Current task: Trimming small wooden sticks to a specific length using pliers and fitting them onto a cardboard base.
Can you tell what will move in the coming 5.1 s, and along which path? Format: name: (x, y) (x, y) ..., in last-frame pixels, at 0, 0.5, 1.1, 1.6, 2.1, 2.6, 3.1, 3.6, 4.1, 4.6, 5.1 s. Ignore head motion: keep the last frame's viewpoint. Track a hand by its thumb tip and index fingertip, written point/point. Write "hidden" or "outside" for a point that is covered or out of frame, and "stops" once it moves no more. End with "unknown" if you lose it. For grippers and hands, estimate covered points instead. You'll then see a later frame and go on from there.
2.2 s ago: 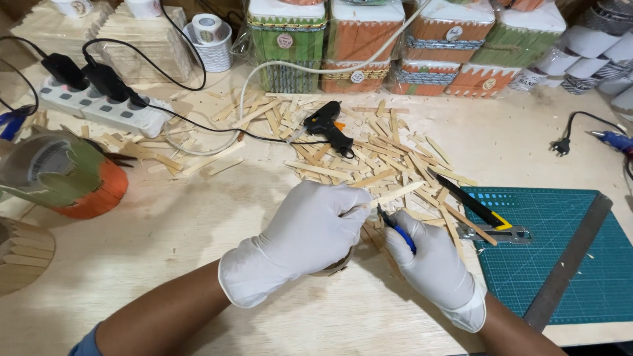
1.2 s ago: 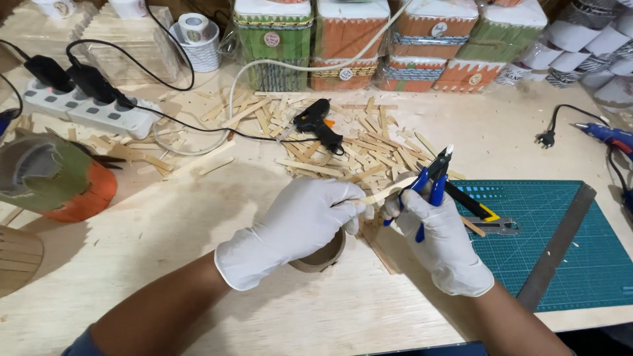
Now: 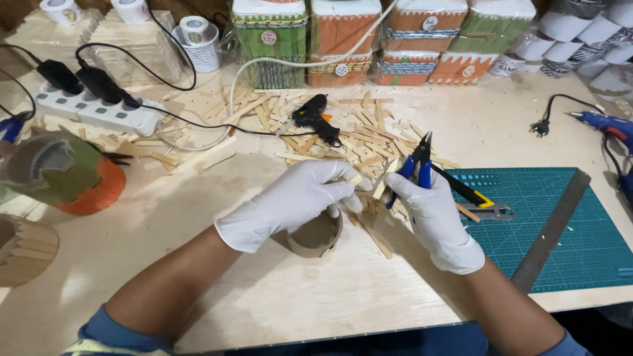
blue-handled cutting pliers: (415, 166) (385, 256) (401, 269) (413, 227) (414, 221) (427, 229) (427, 229) (427, 229) (427, 229) (427, 229) hidden
black hot glue gun: (314, 116) (314, 116) (314, 116) (314, 116) (314, 116) (314, 116) (314, 116) (314, 116) (308, 110) (319, 100) (309, 115)
short pointed wooden stick: (386, 179) hidden hidden (367, 272) (367, 272) (350, 224) (334, 178) (275, 159) (254, 146) (249, 143) (240, 142)
short pointed wooden stick: (352, 183) (317, 271) (337, 270) (353, 268) stops
left hand: (353, 192)/(364, 194) (311, 284)/(312, 274) (337, 298)/(340, 286) (334, 286)/(356, 251) (322, 274)/(326, 211) (301, 212)/(310, 189) (302, 198)/(307, 186) (290, 177)/(287, 173) (267, 170)/(264, 168) (268, 165)/(263, 162) (261, 165)/(257, 171)
right hand: (382, 180)/(391, 180) (367, 278)/(367, 264) (377, 284)/(380, 272) (395, 252)/(404, 225) (402, 237)/(427, 216) (348, 282)/(354, 265) (353, 188)/(351, 181) (272, 142)/(272, 128) (300, 130)/(319, 111) (325, 115)/(321, 116) (312, 126)/(309, 136)

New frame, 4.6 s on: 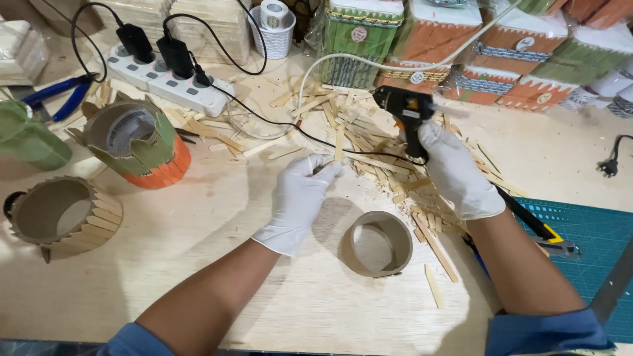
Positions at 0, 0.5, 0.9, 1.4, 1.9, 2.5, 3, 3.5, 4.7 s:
black hot glue gun: (408, 109) (400, 123) (385, 144) (385, 144) (384, 144) (384, 144) (382, 145) (384, 145) (381, 153)
left hand: (350, 169)/(343, 165) (345, 168)/(340, 173) (341, 164)/(338, 168) (342, 168)/(339, 168) (342, 169)/(339, 167) (345, 170)/(341, 168) (342, 172)/(338, 168) (343, 173)/(339, 169) (337, 167)/(334, 171)
right hand: (420, 126)/(409, 126) (407, 136)/(401, 146) (388, 159)/(399, 175) (384, 161)/(397, 177) (383, 161)/(397, 177) (381, 159)/(395, 177) (381, 163)/(396, 178) (382, 162)/(396, 179) (380, 173)/(386, 155)

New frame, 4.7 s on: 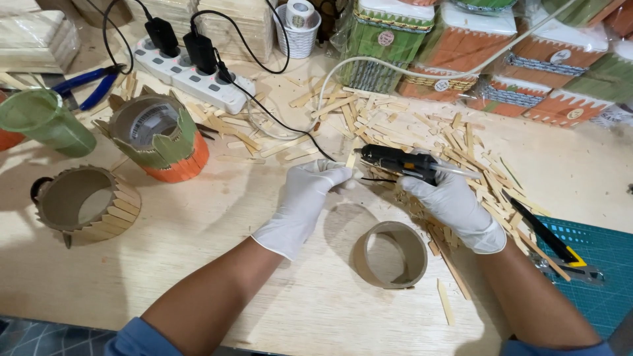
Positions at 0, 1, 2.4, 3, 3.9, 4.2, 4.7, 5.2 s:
black hot glue gun: (401, 162) (395, 182) (403, 136) (407, 141) stops
short pointed wooden stick: (352, 158) (354, 164) (363, 161) (372, 165) (372, 168) (388, 176) (463, 266) (528, 288)
left hand: (356, 174)/(352, 178) (355, 180)/(353, 181) (366, 185)/(362, 188) (373, 187)/(371, 183) (366, 187)/(367, 189) (379, 197)/(382, 198) (450, 305)/(446, 306) (430, 306)/(427, 253)
right hand: (398, 181)/(405, 164) (394, 187)/(395, 168) (408, 158)/(419, 135) (383, 169)/(389, 156) (513, 212)/(505, 211) (621, 251)/(615, 264) (451, 275)/(452, 253) (502, 295)/(510, 295)

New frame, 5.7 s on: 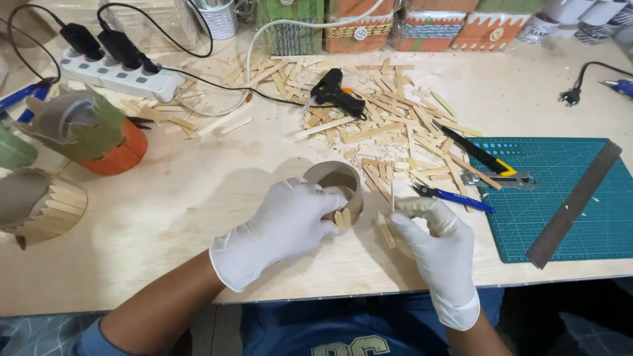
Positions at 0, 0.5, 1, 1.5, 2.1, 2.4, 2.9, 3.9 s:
short pointed wooden stick: (393, 196) (357, 198) (353, 200) (351, 201) (350, 204) (343, 205) (342, 207) (340, 209)
left hand: (332, 232)/(332, 212) (343, 228)/(341, 207) (339, 227)/(336, 215) (340, 230)/(344, 210) (344, 220)/(313, 216) (337, 199)/(336, 206) (338, 202)/(327, 215) (337, 202)/(323, 217)
right hand: (385, 216)/(394, 203) (363, 208)/(371, 206) (362, 211)/(367, 206) (360, 213)/(364, 207) (360, 219)/(362, 210) (357, 221)/(355, 213) (353, 214)/(353, 202) (353, 216)/(355, 210)

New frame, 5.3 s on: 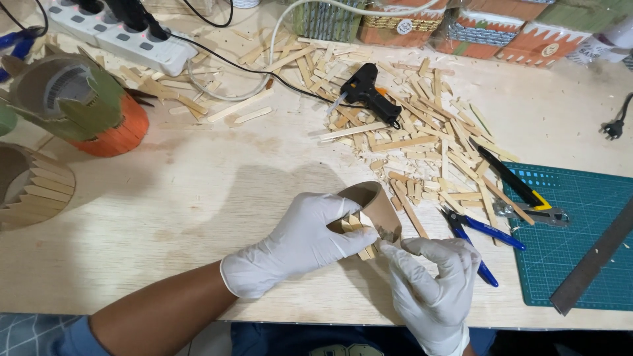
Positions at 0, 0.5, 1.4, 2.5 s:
short brown cardboard ring: (366, 215) (366, 216) (365, 215) (375, 228)
left hand: (374, 233)/(369, 230) (370, 232)/(363, 243) (369, 229)/(365, 234) (376, 236)/(381, 228)
right hand: (392, 247)/(388, 244) (392, 239)/(385, 243) (400, 245)/(406, 251) (376, 260)/(403, 255)

